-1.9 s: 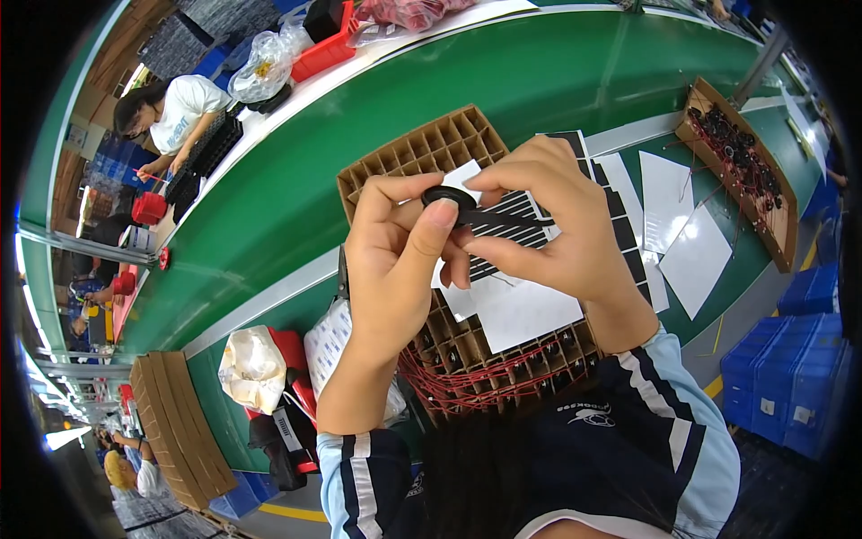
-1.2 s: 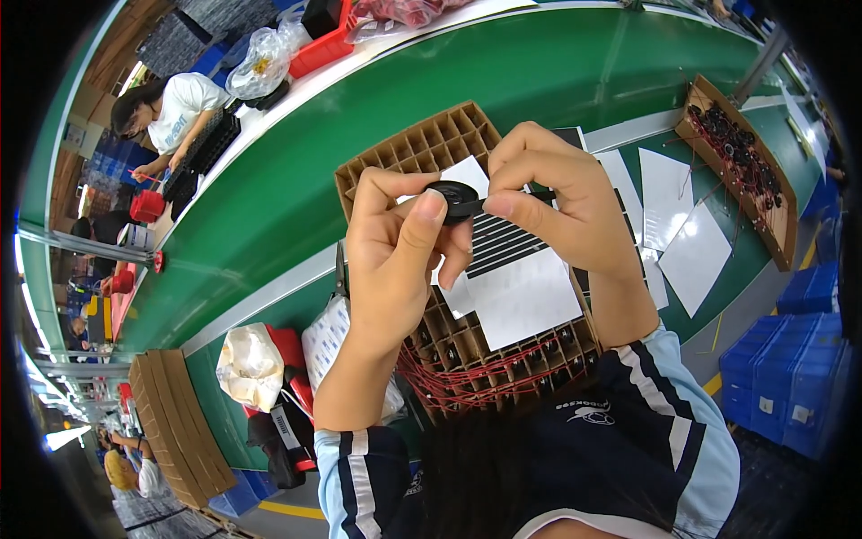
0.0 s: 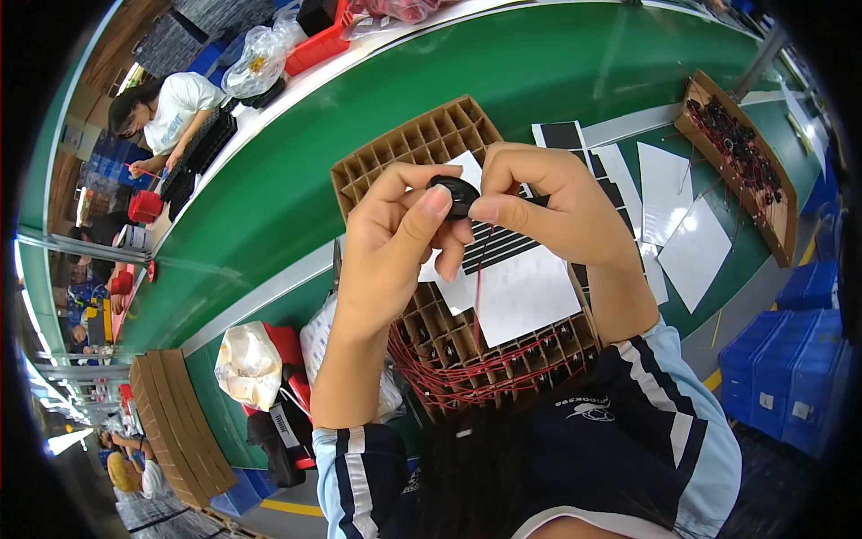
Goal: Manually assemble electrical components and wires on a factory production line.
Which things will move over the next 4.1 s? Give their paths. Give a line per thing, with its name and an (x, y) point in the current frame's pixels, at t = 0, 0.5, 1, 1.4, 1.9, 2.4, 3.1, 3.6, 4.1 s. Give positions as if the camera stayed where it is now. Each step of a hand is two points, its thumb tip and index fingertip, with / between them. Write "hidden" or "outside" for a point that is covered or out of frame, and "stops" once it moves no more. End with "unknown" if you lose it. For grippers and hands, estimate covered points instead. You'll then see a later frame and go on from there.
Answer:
round black speaker with red wire: (454, 197) (453, 200) (441, 191) (456, 199) (457, 206) (460, 194) (461, 204) (465, 248) (472, 258)
left hand: (443, 189)/(449, 182) (438, 179)/(429, 186) (442, 186)/(426, 179) (431, 182)/(450, 187) (439, 191)/(444, 190) (455, 197)/(456, 180) (455, 209)/(468, 178) (458, 254)/(477, 186) (463, 266)/(412, 128)
right hand: (480, 209)/(501, 211) (467, 204)/(490, 204) (472, 203)/(488, 199) (477, 216)/(499, 210) (479, 216)/(498, 209) (486, 208)/(501, 206) (494, 216)/(505, 213) (486, 292)/(522, 226) (471, 329)/(429, 223)

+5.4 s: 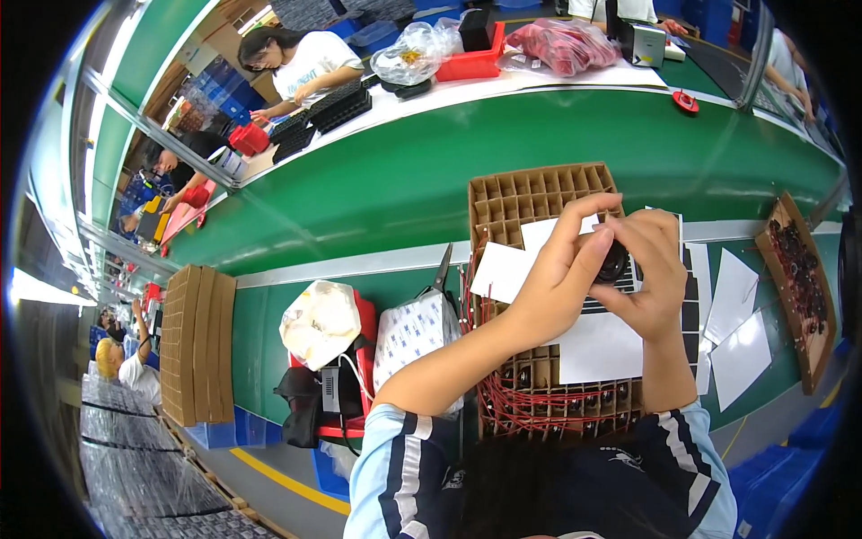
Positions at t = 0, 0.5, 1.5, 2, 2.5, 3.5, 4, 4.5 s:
round black speaker with red wire: (612, 260) (606, 264) (585, 270) (579, 256) (559, 254) (329, 203) (250, 191) (272, 192)
left hand: (605, 236)/(611, 200) (606, 235)/(608, 198) (586, 217)/(608, 194) (603, 268)/(611, 232) (598, 262)/(601, 235) (322, 178)/(338, 149) (246, 184)/(282, 161) (255, 189)/(279, 154)
right hand: (585, 289)/(608, 226) (585, 290)/(601, 233) (589, 295)/(600, 250) (603, 286)/(602, 252) (604, 289)/(595, 247) (614, 354)/(614, 340) (702, 288)/(701, 280) (696, 285)/(698, 277)

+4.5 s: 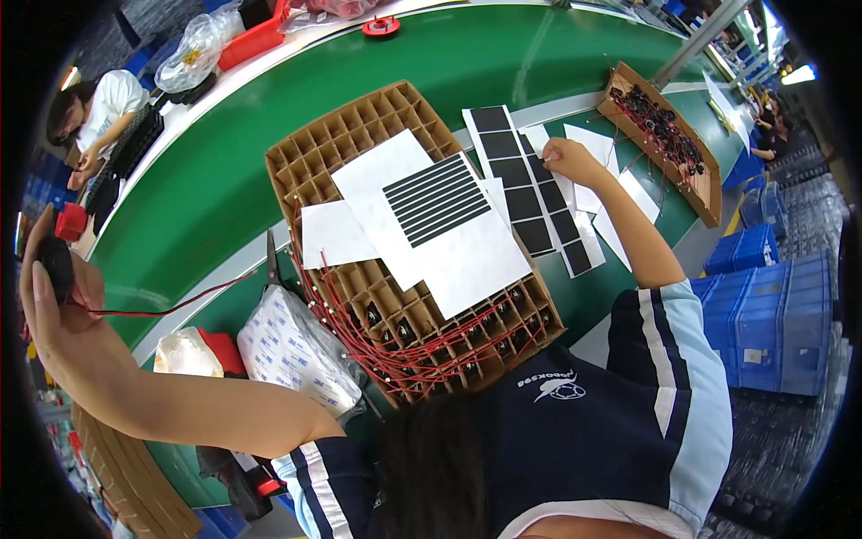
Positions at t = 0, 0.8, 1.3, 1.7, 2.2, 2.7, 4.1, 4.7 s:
round black speaker with red wire: (54, 268) (105, 205) (147, 157) (206, 138) (198, 152) (255, 144) hidden hidden
left hand: (38, 276)/(49, 220) (74, 213)/(111, 158) (91, 155)/(168, 111) (139, 123)/(243, 100) (146, 134)/(228, 124) (223, 100)/(257, 114) (376, 172)/(359, 164) (342, 160)/(328, 167)
right hand: (547, 164)/(547, 156) (549, 158)/(555, 157) (481, 94)/(483, 96) (249, 131)/(258, 130) (235, 140)/(244, 130) (267, 127)/(288, 40) (563, 175)/(559, 156) (401, 200)/(390, 185)

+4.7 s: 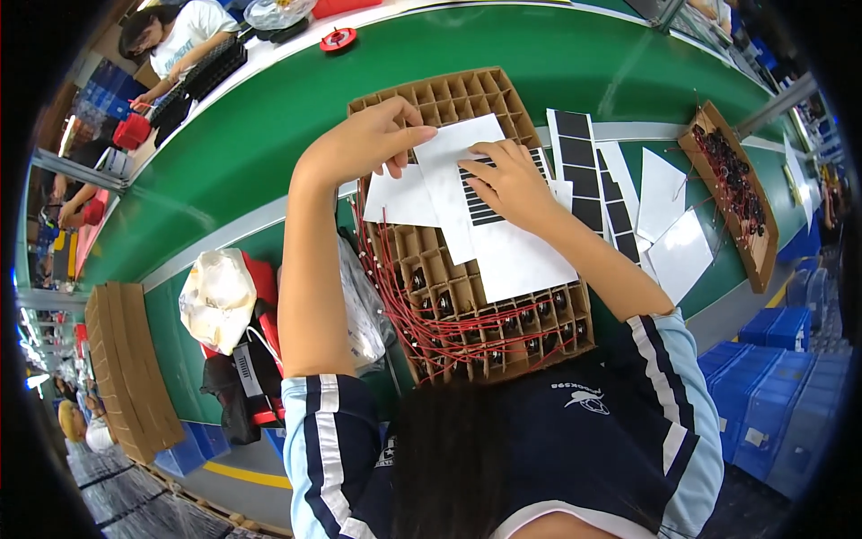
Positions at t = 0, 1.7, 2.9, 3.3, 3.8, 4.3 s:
left hand: (430, 130)/(415, 133) (415, 283)/(416, 270) (419, 256)/(424, 235) (416, 284)/(418, 265) (422, 282)/(419, 263) (408, 274)/(400, 259)
right hand: (475, 182)/(468, 165) (481, 219)/(493, 208) (503, 199)/(502, 209) (508, 204)/(504, 210) (495, 213)/(488, 212) (493, 226)/(496, 235)

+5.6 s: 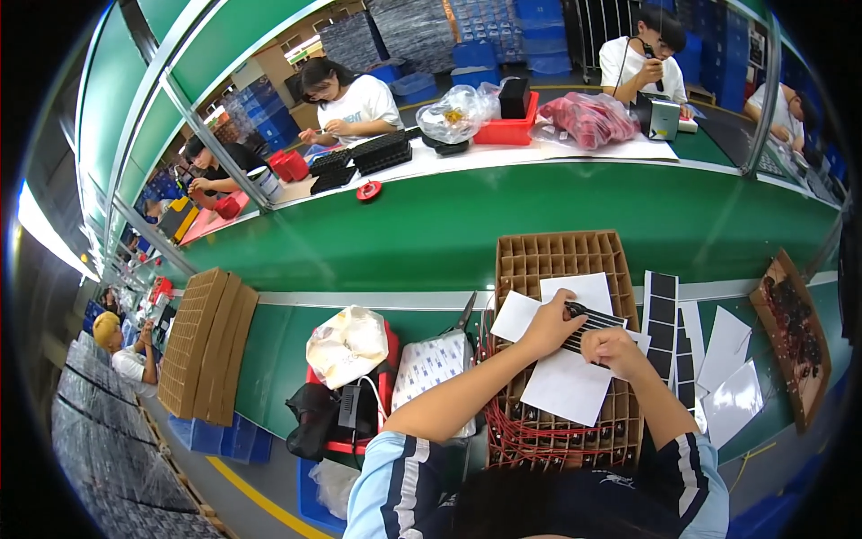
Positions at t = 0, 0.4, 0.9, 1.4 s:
right hand: (597, 351)/(597, 359) (598, 343)/(594, 343) (568, 366)/(566, 351) (566, 372)/(559, 356)

